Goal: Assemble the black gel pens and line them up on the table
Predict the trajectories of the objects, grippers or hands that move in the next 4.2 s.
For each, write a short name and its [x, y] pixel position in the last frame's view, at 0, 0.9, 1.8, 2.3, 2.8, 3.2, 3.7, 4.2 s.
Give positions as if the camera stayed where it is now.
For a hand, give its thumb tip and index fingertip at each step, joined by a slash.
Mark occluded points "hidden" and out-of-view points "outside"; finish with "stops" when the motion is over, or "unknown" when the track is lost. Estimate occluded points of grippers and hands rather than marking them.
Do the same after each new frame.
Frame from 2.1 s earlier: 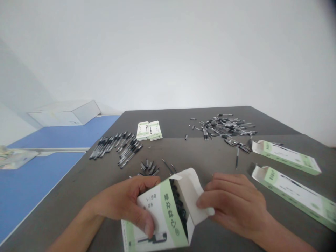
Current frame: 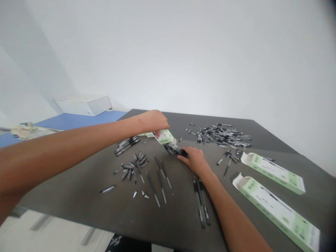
green and white pen box: [163, 136] [143, 130] [124, 129] [131, 121] [101, 131] [118, 128] [147, 123] [149, 122]
left hand: [157, 135]/[161, 132] [147, 131]/[147, 126] [133, 131]/[129, 128] [135, 121]/[135, 116] [105, 129]/[103, 127] [116, 126]/[116, 127] [144, 119]/[144, 118] [148, 120]/[147, 119]
right hand: [178, 157]/[180, 150] [189, 160]/[186, 156] [191, 160]/[186, 157] [191, 161]/[186, 157] [190, 161]/[186, 157] [190, 160]/[186, 157] [190, 161]/[184, 156] [184, 166]/[184, 154]

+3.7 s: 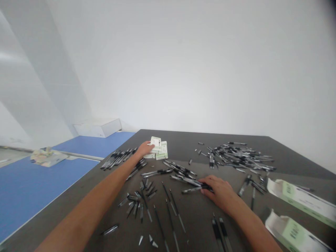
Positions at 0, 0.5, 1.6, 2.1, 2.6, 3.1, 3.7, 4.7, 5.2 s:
black gel pen: hidden hidden hidden hidden [156, 188] [157, 190] [139, 166] [131, 173] [137, 175]
left hand: [152, 141]/[151, 139] [156, 141]/[154, 140] [153, 159]/[151, 159] [155, 167]/[155, 168] [166, 182]/[166, 184] [167, 186]/[165, 191] [143, 168]/[142, 169] [129, 174]/[125, 179] [137, 179]/[132, 180]
right hand: [203, 188]/[196, 182] [197, 196]/[195, 179] [204, 196]/[203, 189] [204, 193]/[203, 193] [208, 207]/[208, 202] [210, 206]/[208, 198] [208, 202]/[207, 203] [190, 185]/[191, 169] [197, 183]/[198, 177]

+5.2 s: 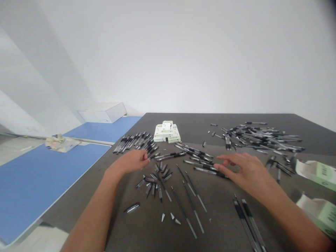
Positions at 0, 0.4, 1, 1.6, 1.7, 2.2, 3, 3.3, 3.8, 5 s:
black gel pen: hidden hidden [210, 172] [205, 172] [203, 173] [191, 178] [150, 158] [151, 157] [151, 158] hidden
left hand: [151, 162]/[146, 162] [150, 160]/[145, 160] [149, 160]/[146, 158] [150, 157]/[146, 157] [152, 150]/[148, 153] [184, 180]/[181, 184] [148, 164]/[141, 167] [147, 162]/[143, 162] [146, 166]/[144, 163] [172, 158]/[171, 154]
right hand: [217, 165]/[216, 159] [214, 176]/[211, 172] [213, 175]/[212, 175] [207, 175]/[206, 174] [204, 176]/[203, 175] [196, 183]/[190, 174] [205, 173]/[203, 162] [204, 173]/[201, 168] stops

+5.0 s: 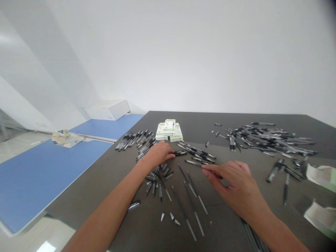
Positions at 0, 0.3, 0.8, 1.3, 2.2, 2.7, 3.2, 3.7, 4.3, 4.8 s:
black gel pen: [176, 153] [173, 154] [169, 153] [147, 161] [151, 161] [148, 161] [150, 158] [148, 162] [143, 162] [138, 162]
left hand: [174, 157]/[173, 153] [170, 157]/[169, 153] [169, 156]/[168, 152] [145, 165]/[143, 163] [150, 164]/[149, 159] [151, 161]/[150, 158] [151, 161]/[150, 158] [146, 164]/[147, 161] [143, 162]/[143, 161] [141, 163]/[141, 165]
right hand: [206, 172]/[204, 169] [206, 172]/[203, 168] [206, 173]/[204, 168] [206, 173]/[204, 168] [207, 173]/[205, 168] [207, 174]/[204, 168] [207, 174]/[204, 168] [214, 171]/[209, 161] [197, 172]/[195, 147] [193, 159]/[194, 152]

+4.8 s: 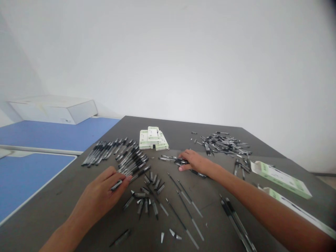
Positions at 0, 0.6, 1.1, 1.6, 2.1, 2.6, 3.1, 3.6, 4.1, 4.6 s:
bunch of black gel pens: [183, 163] [189, 166] [195, 167] [195, 166] [197, 167] [194, 167] [187, 147] [115, 169] [113, 189] [125, 185]
left hand: [128, 179]/[126, 182] [162, 171]/[158, 174] [180, 170]/[181, 163] [182, 169]/[183, 161] [185, 168]/[185, 163] [186, 169]/[186, 164] [177, 155]/[176, 148] [122, 174]/[114, 173] [105, 200]/[102, 201] [121, 197]/[115, 195]
right hand: [179, 167]/[178, 160] [213, 182]/[210, 174] [210, 176]/[206, 177] [197, 172]/[198, 171] [210, 162]/[204, 164] [210, 166]/[204, 165] [217, 162]/[210, 164] [170, 202]/[162, 197] [153, 194]/[147, 188] [159, 193]/[154, 188]

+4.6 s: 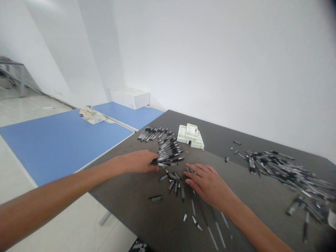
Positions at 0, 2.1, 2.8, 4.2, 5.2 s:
bunch of black gel pens: [164, 162] [178, 165] [177, 162] [167, 173] [165, 171]
left hand: [158, 169]/[154, 166] [174, 173]/[172, 167] [175, 174]/[174, 166] [154, 185]/[160, 182] [149, 174]/[149, 179]
right hand: [188, 181]/[183, 175] [179, 184]/[175, 186] [180, 174]/[176, 171] [177, 179]/[177, 178] [174, 181]/[173, 179]

